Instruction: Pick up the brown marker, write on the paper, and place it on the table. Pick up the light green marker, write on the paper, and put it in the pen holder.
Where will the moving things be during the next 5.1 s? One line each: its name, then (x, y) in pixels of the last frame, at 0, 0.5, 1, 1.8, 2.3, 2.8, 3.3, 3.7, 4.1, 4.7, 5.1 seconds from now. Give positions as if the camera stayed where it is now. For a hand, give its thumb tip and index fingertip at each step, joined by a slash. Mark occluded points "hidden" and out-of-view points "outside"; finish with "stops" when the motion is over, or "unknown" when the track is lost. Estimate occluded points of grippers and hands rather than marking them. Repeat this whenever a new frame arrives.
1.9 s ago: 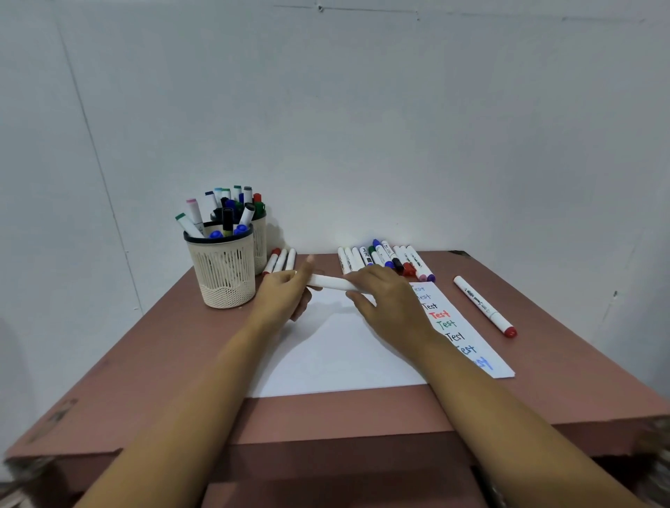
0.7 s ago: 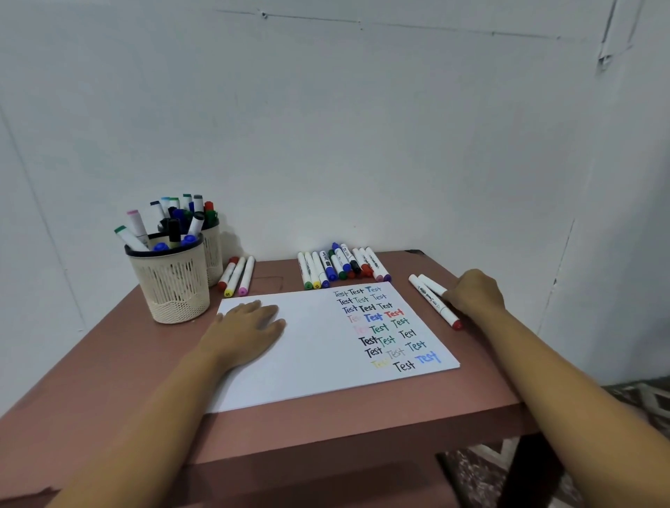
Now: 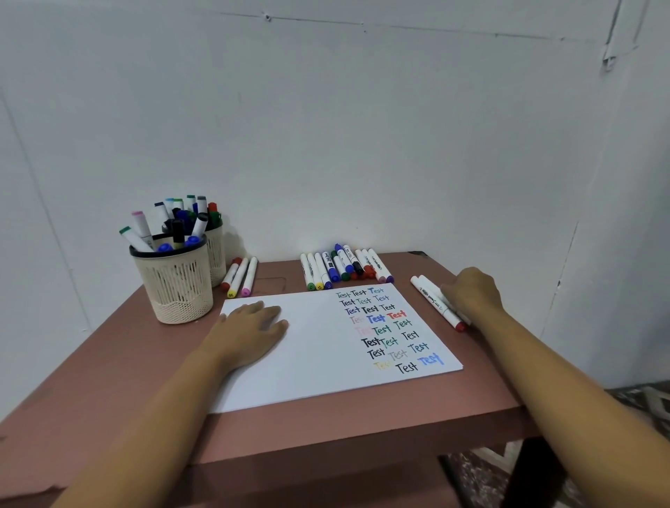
light green marker: (307, 271) (307, 271) (302, 265) (321, 278) (318, 283) (329, 278) (372, 270) (409, 280) (420, 307) (420, 309) (428, 307)
light green marker cap: hidden hidden hidden (285, 294) (290, 297) (296, 301) (281, 312) (270, 319) stops
left hand: (285, 318)/(282, 305) (285, 318)/(281, 304) (285, 318)/(281, 306) (257, 303)/(267, 303) (295, 294)/(287, 297) (309, 297)/(292, 311) (277, 298)/(276, 288) (273, 317)/(280, 318) stops
right hand: (453, 290)/(458, 295) (357, 261)/(357, 268) (312, 276)/(312, 266) (367, 255)/(358, 253) (334, 265)/(331, 273) (305, 280)/(310, 294) (349, 268)/(341, 269) (361, 295)/(378, 304) (383, 335)/(393, 341) (384, 331)/(392, 337) (389, 332)/(396, 341)

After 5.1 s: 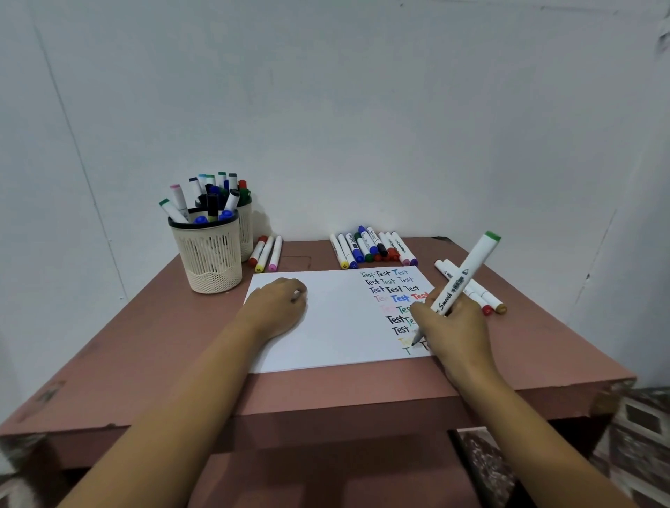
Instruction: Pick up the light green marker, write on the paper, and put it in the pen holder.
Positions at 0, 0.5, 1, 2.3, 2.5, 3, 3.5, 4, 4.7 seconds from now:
light green marker: (457, 285) (448, 286) (449, 284) (463, 282) (460, 278) (417, 234) (380, 237) (380, 238) (372, 246)
light green marker cap: (296, 293) (295, 293) (296, 293) (295, 293) (291, 287) (302, 273) (313, 276) (316, 276) (330, 275)
left hand: (300, 292)/(305, 293) (300, 291)/(306, 291) (300, 291)/(305, 291) (301, 291)/(305, 289) (298, 281)/(302, 285) (315, 266)/(307, 270) (318, 277)/(312, 273) (324, 277)/(322, 274) (340, 275)/(339, 294)
right hand: (415, 309)/(422, 318) (411, 311)/(420, 316) (415, 309)/(421, 317) (423, 302)/(430, 312) (426, 298)/(432, 307) (392, 220)/(385, 248) (350, 236)/(352, 252) (350, 235)/(349, 253) (344, 257)/(358, 261)

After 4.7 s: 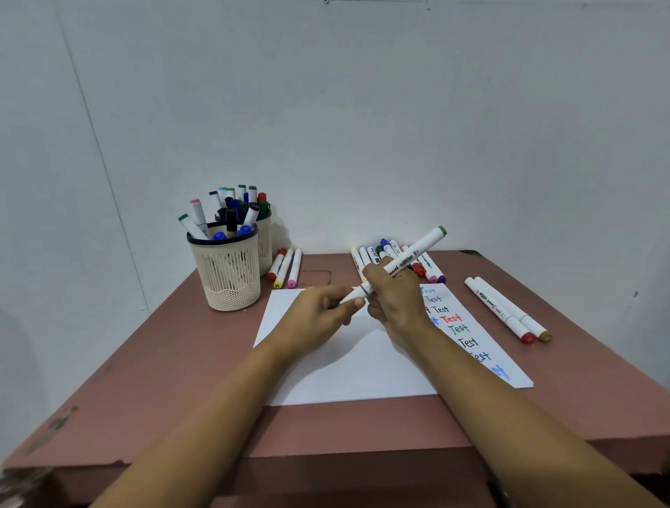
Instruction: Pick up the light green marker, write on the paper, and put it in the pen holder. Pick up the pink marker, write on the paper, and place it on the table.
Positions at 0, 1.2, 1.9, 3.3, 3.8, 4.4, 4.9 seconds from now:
light green marker: (398, 264) (275, 231) (216, 181) (223, 219) stops
pink marker: (295, 268) (295, 268) (295, 268) (295, 268) (297, 258) (349, 260) (356, 279)
pink marker cap: hidden hidden hidden hidden hidden (312, 266) (324, 289)
left hand: (363, 297)/(362, 319) (267, 190)/(255, 177) (209, 132)/(194, 111) (303, 308)/(293, 320) (303, 307)/(289, 318) (303, 288)/(297, 255) (321, 298)/(315, 285)
right hand: (367, 276)/(383, 281) (341, 308)/(350, 292) (341, 309)/(348, 296) (307, 265)/(308, 271) (297, 266)/(304, 268) (391, 246)/(381, 250) (393, 263)/(387, 260)

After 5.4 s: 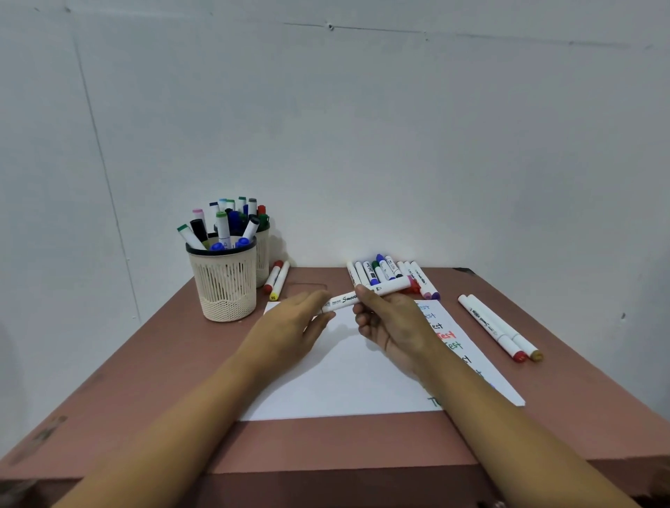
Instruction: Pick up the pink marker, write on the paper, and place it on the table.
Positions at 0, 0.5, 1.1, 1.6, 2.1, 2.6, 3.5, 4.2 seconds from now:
pink marker: (364, 293) (361, 293) (369, 285) (429, 257) (406, 272) stops
pink marker cap: (327, 307) (314, 315) (306, 310) (291, 322) stops
left hand: (332, 311)/(331, 301) (334, 313)/(321, 310) (332, 313)/(326, 289) (305, 316)/(304, 312) stops
right hand: (354, 287)/(352, 299) (351, 288)/(346, 298) (368, 274)/(362, 284) (396, 274)/(395, 273) (377, 286)/(381, 289) (376, 285)/(381, 289) (377, 284)/(384, 289) (380, 284)/(389, 288)

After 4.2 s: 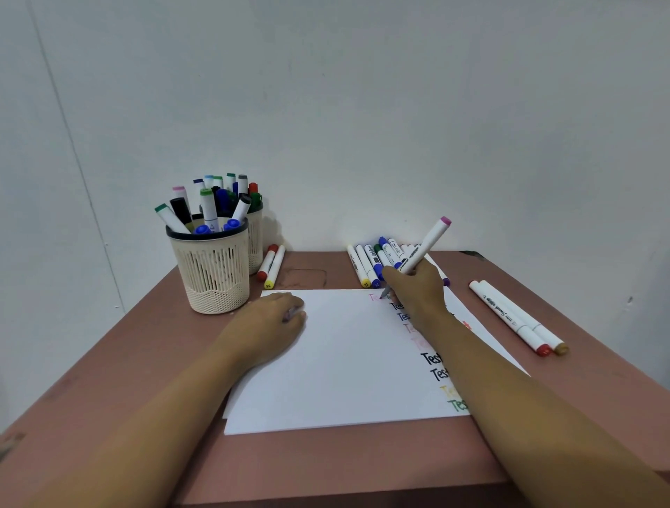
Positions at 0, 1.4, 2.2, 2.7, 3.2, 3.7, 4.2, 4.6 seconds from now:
pink marker: (419, 255) (446, 257) (428, 231) (400, 275) (390, 282) (390, 285) (387, 285) (334, 281)
pink marker cap: (291, 311) (284, 310) (299, 306) (318, 313) (326, 307) (327, 306) (328, 303) (288, 286)
left hand: (303, 306)/(306, 298) (288, 310)/(288, 308) (311, 310)/(311, 296) (330, 319)/(324, 312) (336, 309)/(337, 302) (340, 308)/(337, 302) (345, 301)/(337, 305) (308, 279)/(308, 296)
right hand: (386, 271)/(397, 274) (407, 264)/(409, 265) (382, 247)/(382, 257) (355, 282)/(352, 292) (343, 286)/(347, 300) (342, 285)/(346, 300) (340, 280)/(348, 299) (366, 263)/(369, 283)

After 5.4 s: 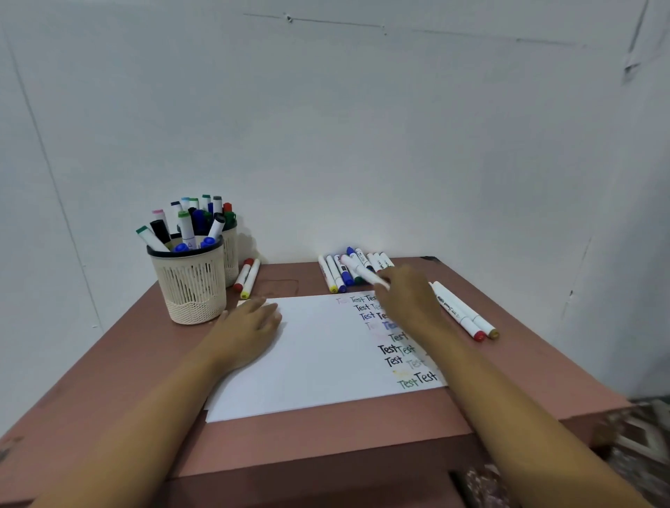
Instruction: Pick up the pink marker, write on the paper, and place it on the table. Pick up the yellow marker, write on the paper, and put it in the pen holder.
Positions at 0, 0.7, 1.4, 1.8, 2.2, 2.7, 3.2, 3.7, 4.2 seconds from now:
pink marker: (370, 275) (471, 295) (463, 297) stops
yellow marker: (250, 279) (250, 279) (250, 279) (250, 279) (250, 279) (248, 263) (279, 260) (324, 288) (327, 285)
left hand: (279, 313)/(279, 302) (284, 316)/(282, 305) (282, 318)/(280, 304) (282, 317)/(281, 304) (283, 318)/(281, 304) (281, 320)/(280, 314) (264, 311)/(270, 323) (279, 295)/(273, 289) (296, 299)/(297, 296)
right hand: (383, 279)/(379, 283) (483, 301)/(489, 302) (476, 299)/(480, 302) (465, 289)/(469, 301) (343, 266)/(343, 281) (234, 286)/(237, 289) (290, 258)/(286, 256) (360, 271)/(355, 272) (330, 273)/(328, 283)

